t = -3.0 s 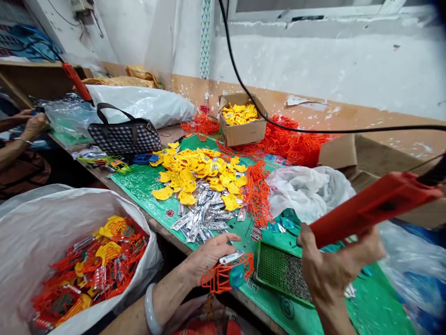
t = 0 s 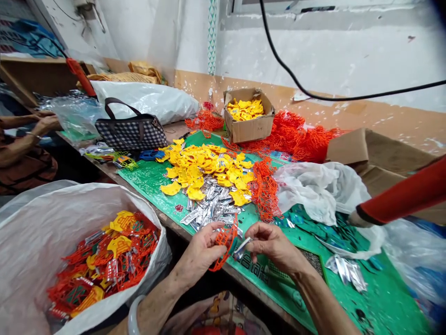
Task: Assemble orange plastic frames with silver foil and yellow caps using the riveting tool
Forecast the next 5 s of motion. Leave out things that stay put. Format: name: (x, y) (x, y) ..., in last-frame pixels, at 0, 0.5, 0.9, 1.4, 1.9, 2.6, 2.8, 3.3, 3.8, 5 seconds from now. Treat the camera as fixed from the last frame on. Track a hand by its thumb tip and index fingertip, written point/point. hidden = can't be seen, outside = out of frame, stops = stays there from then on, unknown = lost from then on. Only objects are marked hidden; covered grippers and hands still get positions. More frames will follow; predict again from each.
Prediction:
orange plastic frame with teal insert: (225, 244) (235, 236) (242, 234) (249, 235) (255, 243) (257, 246) (256, 244) (266, 248) (269, 250) (265, 254)
silver foil piece: (242, 247) (241, 247) (246, 248) (257, 252) hidden hidden hidden hidden hidden hidden
left hand: (232, 249)/(229, 227) (237, 246)/(245, 238) (240, 248)/(251, 247) (240, 256)/(258, 250) (244, 265)/(267, 261) (248, 269)/(264, 270) (248, 268)/(259, 271) (245, 259)/(256, 252) (248, 260)/(260, 267) (248, 264)/(255, 274)
right hand: (245, 247)/(249, 242) (241, 250)/(244, 241) (249, 248)/(251, 245) (254, 260)/(258, 253) (263, 269)/(264, 266) (263, 268)/(264, 266) (261, 268)/(256, 261) (271, 269)/(268, 263) (273, 274)/(274, 265) (274, 280)/(267, 269)

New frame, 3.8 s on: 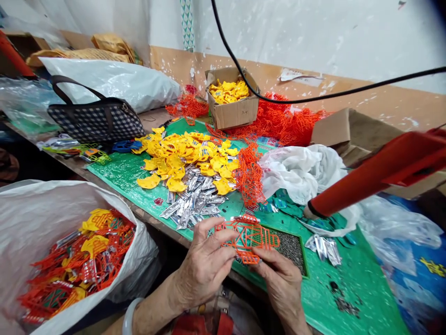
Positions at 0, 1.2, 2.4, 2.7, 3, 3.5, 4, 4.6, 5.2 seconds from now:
left hand: (225, 251)/(236, 257) (225, 255)/(232, 264) (226, 248)/(237, 249) (229, 247)/(239, 252) (232, 252)/(243, 245) (234, 251)/(244, 254) (230, 252)/(241, 261) (229, 256)/(239, 263) (234, 264)/(245, 250)
right hand: (251, 261)/(252, 253) (251, 268)/(246, 257) (252, 258)/(244, 250) (255, 258)/(248, 250) (255, 259)/(250, 254) (257, 261)/(250, 255) (254, 261)/(249, 255) (247, 262)/(248, 261) (251, 271)/(249, 263)

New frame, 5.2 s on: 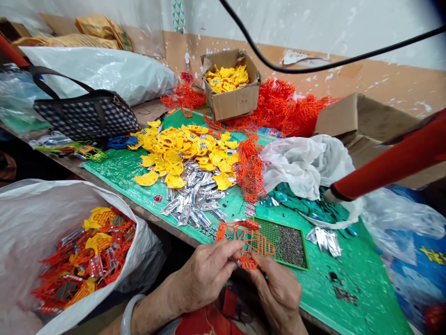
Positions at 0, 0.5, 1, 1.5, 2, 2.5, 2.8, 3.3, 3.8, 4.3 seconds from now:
orange electric screwdriver: (394, 163) (394, 163) (394, 163) (394, 163) (394, 163) (394, 163) (394, 163) (394, 163) outside (375, 178)
orange plastic frame with teal insert: (245, 241) (247, 241) (251, 242) (253, 246) (250, 244) (247, 240) (243, 246) (232, 248) (234, 250) (231, 246)
silver foil piece: hidden hidden hidden hidden hidden (245, 259) (241, 252) (237, 237) (237, 237) (233, 230)
left hand: (234, 262)/(246, 249) (231, 261)/(250, 252) (236, 264)/(254, 265) (240, 270)/(259, 272) (238, 274)/(262, 277) (240, 263)/(243, 268) (240, 265)/(240, 264) (245, 242)/(240, 251) (248, 245)/(248, 244) (246, 238)/(246, 236)
right hand: (252, 268)/(250, 259) (254, 265)/(251, 260) (257, 267)/(255, 262) (257, 272)/(257, 269) (257, 269)/(254, 267) (250, 261)/(246, 263) (247, 252)/(240, 256) (289, 237)/(286, 228) (402, 160)/(425, 132) (303, 181)/(314, 166)

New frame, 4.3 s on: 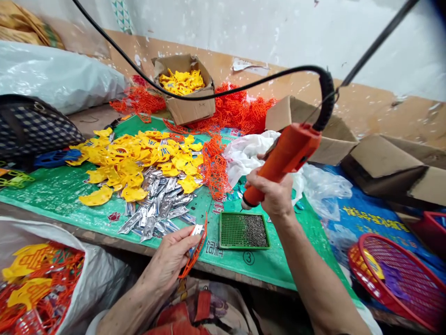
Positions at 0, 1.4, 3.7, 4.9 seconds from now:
orange electric screwdriver: (280, 163) (273, 178) (299, 185) (279, 181)
orange plastic frame with teal insert: (195, 248) (205, 245) hidden (209, 244)
silver foil piece: (197, 232) (207, 232) hidden (207, 229)
left hand: (208, 237)/(210, 234) (218, 236)/(219, 238) unknown
right hand: (248, 174)/(257, 159) (246, 189)/(251, 189) (237, 205)/(248, 176) (248, 190)/(254, 191)

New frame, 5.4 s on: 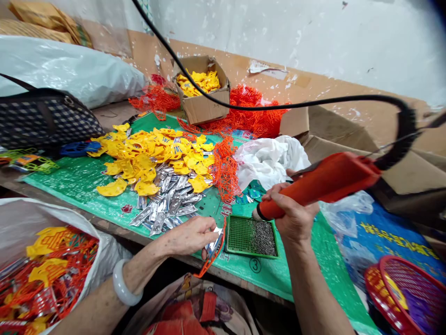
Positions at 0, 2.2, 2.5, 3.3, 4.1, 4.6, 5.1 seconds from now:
orange electric screwdriver: (321, 186) (323, 245) (328, 197) (336, 143) stops
orange plastic frame with teal insert: (213, 249) (211, 260) (213, 254) (195, 242) (206, 230) (209, 224) (214, 228)
silver foil piece: (217, 236) (218, 244) (215, 240) (182, 243) hidden hidden hidden
yellow plastic cap: (199, 183) (199, 183) (199, 183) (196, 184) (210, 220) (218, 214) (228, 223)
left hand: (222, 236)/(215, 244) (227, 241)/(218, 248) (221, 241)/(213, 245) (196, 230)/(201, 216) (206, 238)/(216, 219) (208, 231)/(213, 242) (213, 242)/(224, 218)
right hand: (275, 192)/(286, 177) (239, 252)/(258, 207) (263, 212)/(281, 179) (205, 193)/(201, 190) (224, 228)/(202, 218) (210, 223)/(221, 197) (225, 241)/(230, 204)

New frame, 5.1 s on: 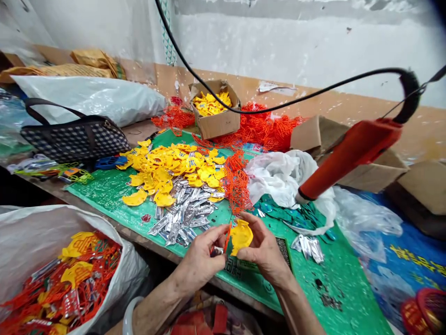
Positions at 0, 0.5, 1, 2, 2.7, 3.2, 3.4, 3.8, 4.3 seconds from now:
orange plastic frame with teal insert: (226, 241) (221, 236) (217, 239) (212, 270) (219, 283) (210, 278) (219, 275) (202, 285) (202, 283)
silver foil piece: hidden hidden hidden hidden (205, 277) (196, 271) (205, 270) (187, 282) (187, 279)
yellow plastic cap: (240, 236) (245, 246) (241, 247) (225, 242) (226, 244) (217, 240) (224, 238) (208, 247) (207, 243)
left hand: (226, 255)/(236, 231) (219, 259)/(247, 235) (218, 259)/(242, 239) (222, 272)/(221, 272) (230, 251)/(229, 255) (221, 244)/(218, 253) (228, 243)/(225, 249) (210, 250)/(212, 257) (209, 248)/(213, 249)
right hand: (238, 255)/(242, 217) (238, 277)/(242, 226) (232, 275)/(240, 228) (226, 243)/(222, 226) (224, 242)/(222, 240) (277, 237)/(268, 229) (264, 238)/(254, 234) (245, 241)/(242, 244) (271, 225)/(271, 231)

